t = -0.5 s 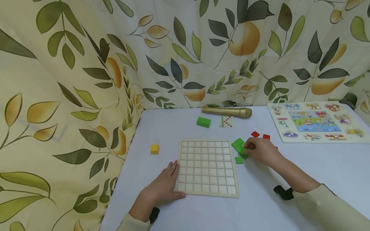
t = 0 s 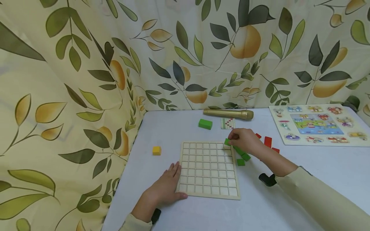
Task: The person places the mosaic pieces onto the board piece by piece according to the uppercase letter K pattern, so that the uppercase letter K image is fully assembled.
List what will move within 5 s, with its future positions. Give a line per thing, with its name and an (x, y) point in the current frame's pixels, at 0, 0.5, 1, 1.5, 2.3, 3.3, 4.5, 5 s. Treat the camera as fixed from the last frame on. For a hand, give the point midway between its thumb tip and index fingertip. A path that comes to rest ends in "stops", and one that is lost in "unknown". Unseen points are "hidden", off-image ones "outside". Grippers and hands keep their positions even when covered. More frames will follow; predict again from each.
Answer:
green square mosaic tile: (228, 142) (208, 140) (195, 144) stops
right hand: (235, 142) (215, 140) (203, 143) (199, 144) (198, 145) (209, 140) (252, 154) (252, 157)

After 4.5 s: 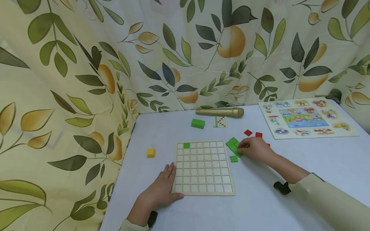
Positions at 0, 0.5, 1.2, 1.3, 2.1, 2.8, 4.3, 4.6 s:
green square mosaic tile: (239, 154) (239, 153) (237, 153) (237, 153) (223, 147) (210, 145) (185, 151) (185, 151)
right hand: (244, 150) (244, 153) (242, 153) (242, 153) (229, 145) (216, 144) (192, 150) (191, 150)

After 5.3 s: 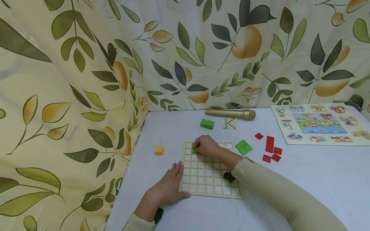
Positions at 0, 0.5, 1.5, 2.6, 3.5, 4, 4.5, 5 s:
green square mosaic tile: (243, 163) (243, 163) (243, 163) (242, 162) (243, 162) (240, 152) (229, 149) (219, 148)
right hand: (200, 151) (202, 147) (233, 145) (247, 160) (249, 161) (245, 151) (235, 148) (226, 147)

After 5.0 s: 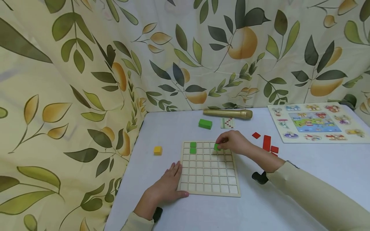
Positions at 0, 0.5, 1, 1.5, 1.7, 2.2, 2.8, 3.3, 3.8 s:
green square mosaic tile: (217, 147) (209, 147) (202, 150) (195, 154) (194, 156) stops
right hand: (223, 146) (215, 146) (208, 148) (202, 152) (200, 153) (198, 155) (198, 157) (201, 154) (214, 147)

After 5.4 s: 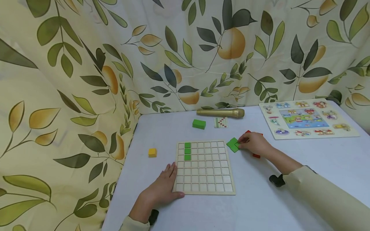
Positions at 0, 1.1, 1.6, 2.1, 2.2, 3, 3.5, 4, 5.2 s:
green square mosaic tile: (238, 145) (238, 146) (235, 144) (228, 143) (226, 144) (213, 146) (204, 149) (198, 153) (187, 161)
right hand: (244, 144) (247, 144) (242, 142) (235, 142) (233, 142) (220, 145) (212, 148) (206, 152) (196, 160)

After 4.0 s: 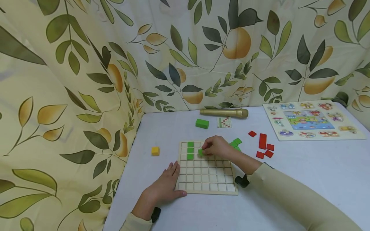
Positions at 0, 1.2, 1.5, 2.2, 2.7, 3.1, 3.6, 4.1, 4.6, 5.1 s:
green square mosaic tile: (201, 153) (190, 160) stops
right hand: (209, 152) (199, 159) (198, 161) (197, 163) (198, 161) (206, 155) (220, 150) (232, 147) (241, 147) (242, 148)

